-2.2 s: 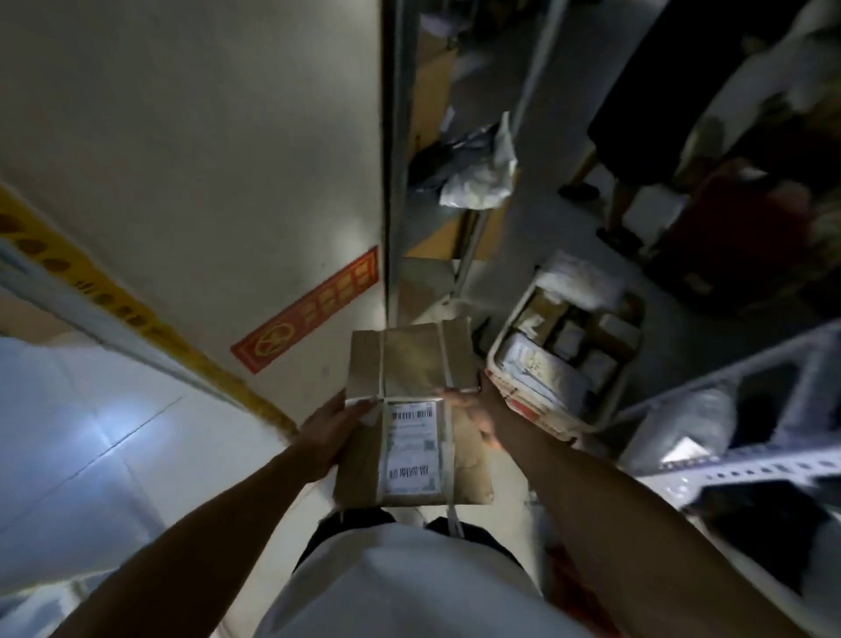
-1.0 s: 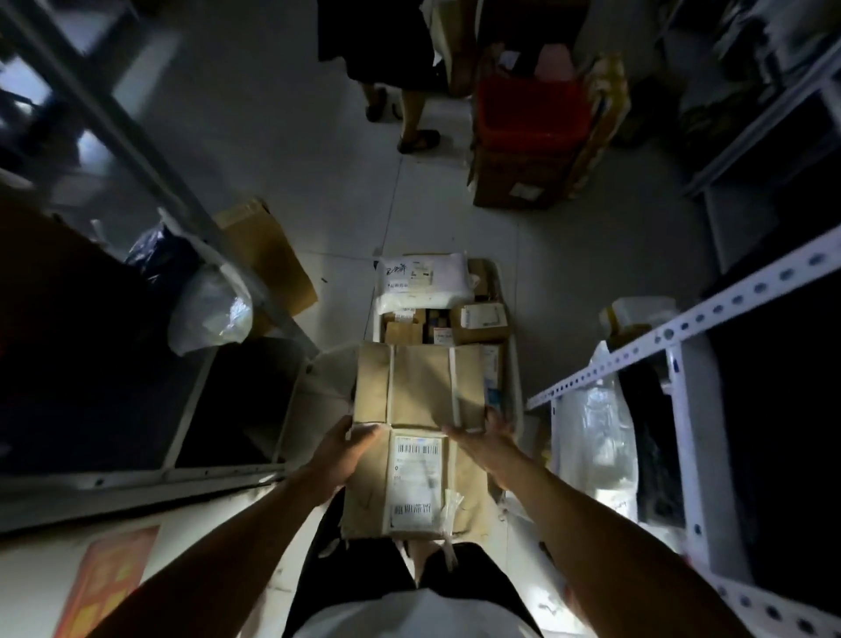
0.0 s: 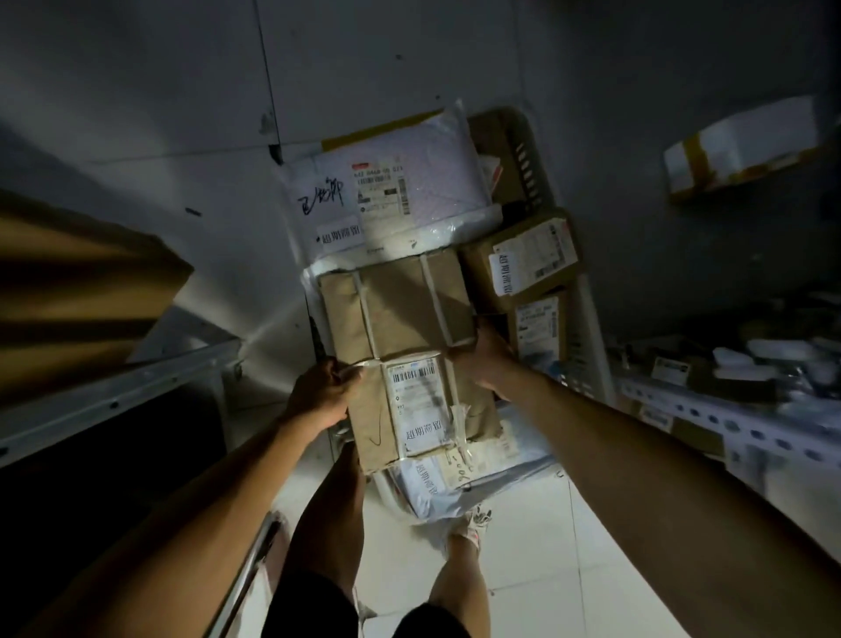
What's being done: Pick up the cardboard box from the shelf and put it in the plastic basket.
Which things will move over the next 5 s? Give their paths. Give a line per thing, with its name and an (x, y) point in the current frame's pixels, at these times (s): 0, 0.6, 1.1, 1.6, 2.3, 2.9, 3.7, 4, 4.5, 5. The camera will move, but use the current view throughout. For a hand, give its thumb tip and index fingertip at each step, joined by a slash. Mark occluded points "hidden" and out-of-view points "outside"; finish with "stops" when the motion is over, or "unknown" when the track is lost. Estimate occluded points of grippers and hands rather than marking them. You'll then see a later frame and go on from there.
left hand: (366, 363)/(353, 378) (358, 381)/(345, 374) (398, 628)/(434, 540) unknown
right hand: (443, 354)/(466, 321) (454, 359)/(474, 320) outside/(609, 585) outside unknown

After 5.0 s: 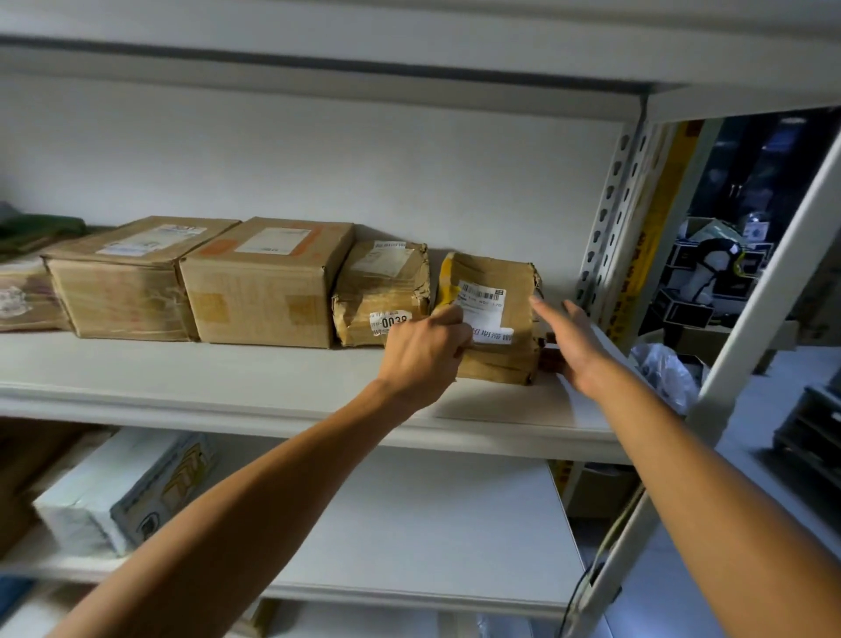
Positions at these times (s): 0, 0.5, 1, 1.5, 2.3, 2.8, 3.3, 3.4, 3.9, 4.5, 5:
worn cardboard box with yellow tape: (490, 317) (496, 336) (450, 412) (295, 589) outside hidden hidden hidden hidden hidden hidden
left hand: (463, 340)/(462, 345) (449, 377)/(450, 372) (363, 390)/(382, 383) (206, 619)/(232, 536) unknown
right hand: (527, 295)/(560, 299) (505, 339)/(527, 318) (486, 435)/(523, 380) (303, 617)/(348, 528) outside unknown

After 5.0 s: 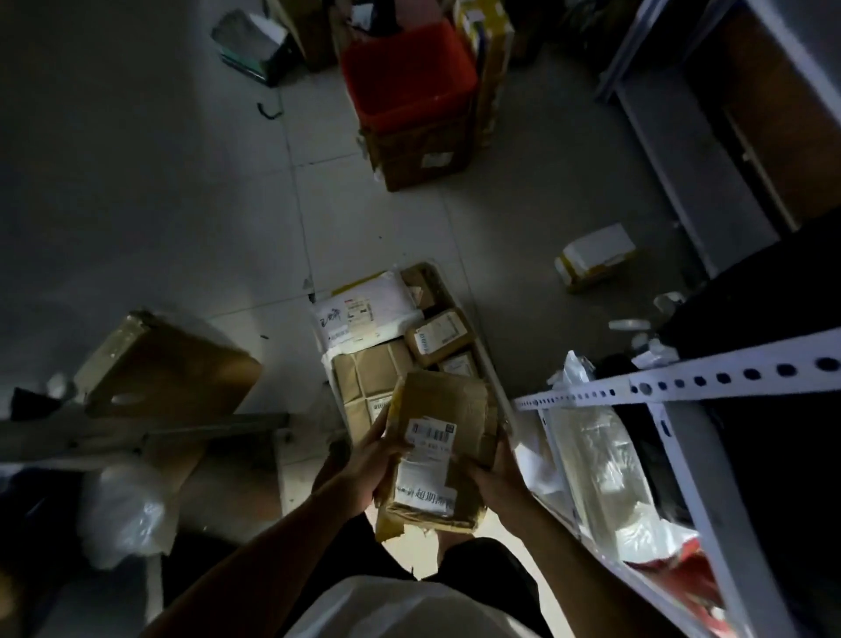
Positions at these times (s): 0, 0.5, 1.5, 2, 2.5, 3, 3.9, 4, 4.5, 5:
worn cardboard box with yellow tape: (438, 450) (391, 358) (343, 331) (348, 335) (348, 335) hidden hidden hidden hidden hidden
left hand: (413, 453)/(413, 408) (370, 343)/(374, 320) (330, 339)/(313, 323) (321, 346)/(321, 337) (411, 394)/(422, 377) outside unknown
right hand: (449, 461)/(483, 420) (385, 352)/(428, 345) (351, 334)/(374, 307) (378, 344)/(386, 329) (464, 432)/(472, 411) outside unknown

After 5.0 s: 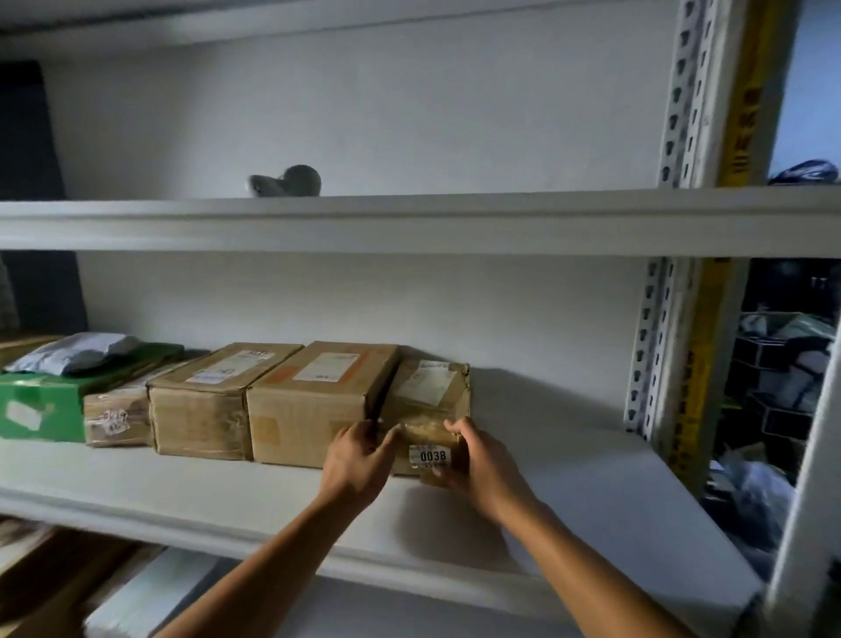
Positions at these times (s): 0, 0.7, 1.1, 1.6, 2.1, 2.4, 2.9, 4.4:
crumpled cardboard box labeled 0038: (426, 416) (429, 445) (429, 454) (433, 463) (443, 482) (427, 462) (374, 439) hidden
left hand: (403, 422)/(391, 438) (398, 438)/(383, 437) (385, 461)/(388, 448) (389, 465)/(390, 449) (398, 438)/(397, 444) (381, 441)/(352, 409) (325, 437)/(296, 405) unknown
right hand: (433, 467)/(442, 424) (482, 415)/(496, 443) (441, 431)/(455, 418) (455, 453)/(482, 410) (500, 475)/(492, 405) (496, 461)/(480, 408) (448, 469)/(421, 444) unknown

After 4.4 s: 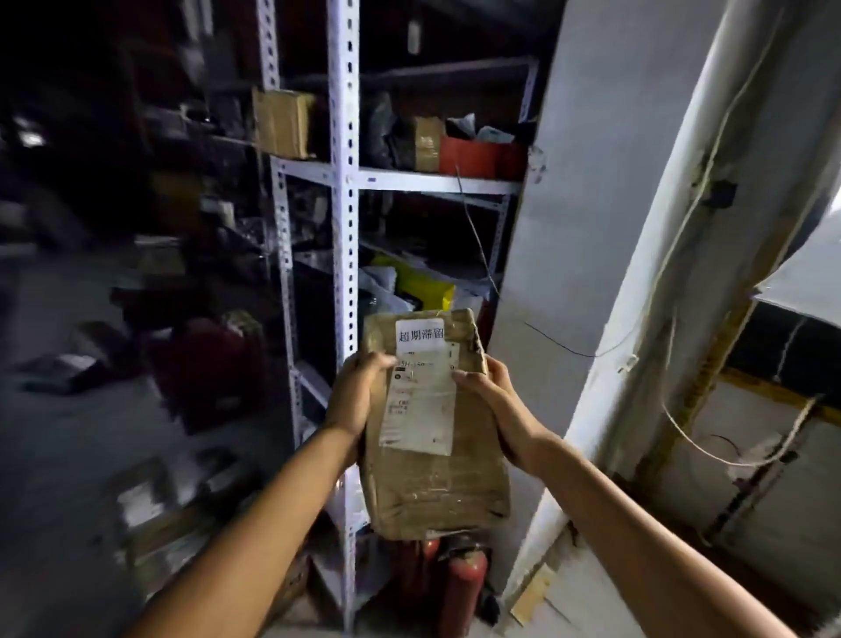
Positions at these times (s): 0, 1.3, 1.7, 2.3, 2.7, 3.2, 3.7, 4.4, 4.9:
crumpled cardboard box labeled 0038: (430, 422) (119, 478) (198, 525) (275, 544) (280, 537) (274, 535) (274, 535) hidden hidden
left hand: (394, 360)/(403, 362) (47, 418)/(67, 426) (143, 454)/(160, 468) (232, 488)/(229, 497) (244, 497)/(236, 505) (216, 435)/(222, 434) (240, 405)/(252, 406) (337, 456)/(353, 464) outside
right hand: (455, 378)/(467, 359) (97, 413)/(129, 412) (194, 447)/(199, 457) (251, 476)/(256, 478) (252, 488)/(271, 477) (241, 445)/(249, 445) (256, 421)/(268, 423) (353, 539)/(369, 536) outside

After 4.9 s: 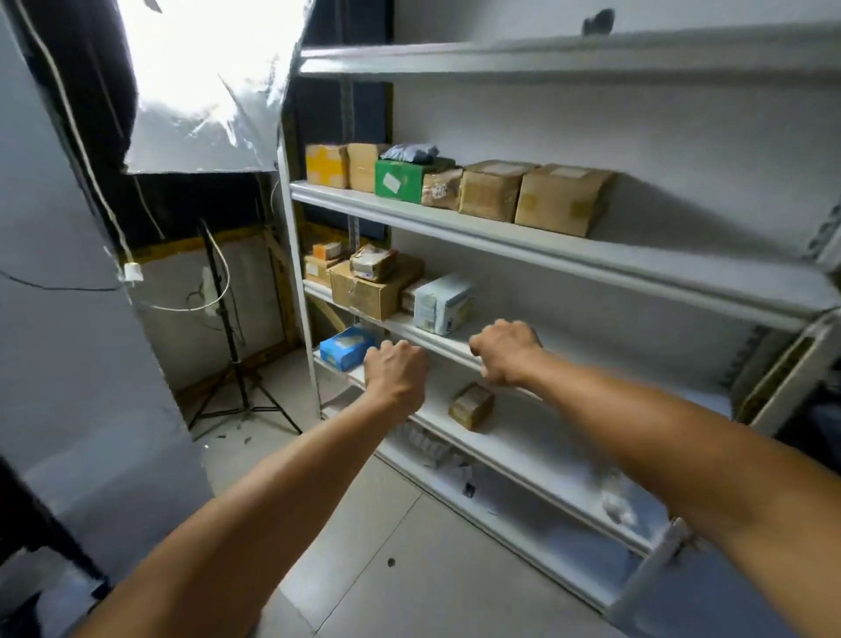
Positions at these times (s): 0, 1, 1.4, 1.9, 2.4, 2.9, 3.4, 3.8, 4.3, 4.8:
cardboard box with orange print: (564, 199) (564, 199) (564, 199) (557, 200) (568, 217) (579, 166) (576, 189) (603, 188) (566, 160) (557, 169)
left hand: (409, 370)/(415, 362) (506, 235)/(523, 208) (511, 207)/(526, 167) (532, 157)/(526, 179) (545, 174)/(540, 191) (530, 94)/(544, 123) (539, 116)/(543, 133) (574, 149)/(580, 134) (528, 109)/(556, 127) (508, 125)/(545, 144)
right hand: (484, 363)/(474, 352) (567, 231)/(568, 214) (570, 214)/(587, 166) (592, 168)/(606, 172) (596, 175)/(604, 186) (658, 101)/(632, 130) (642, 132)/(635, 146) (679, 149)/(637, 172) (646, 129)/(636, 138) (584, 165)/(610, 126)

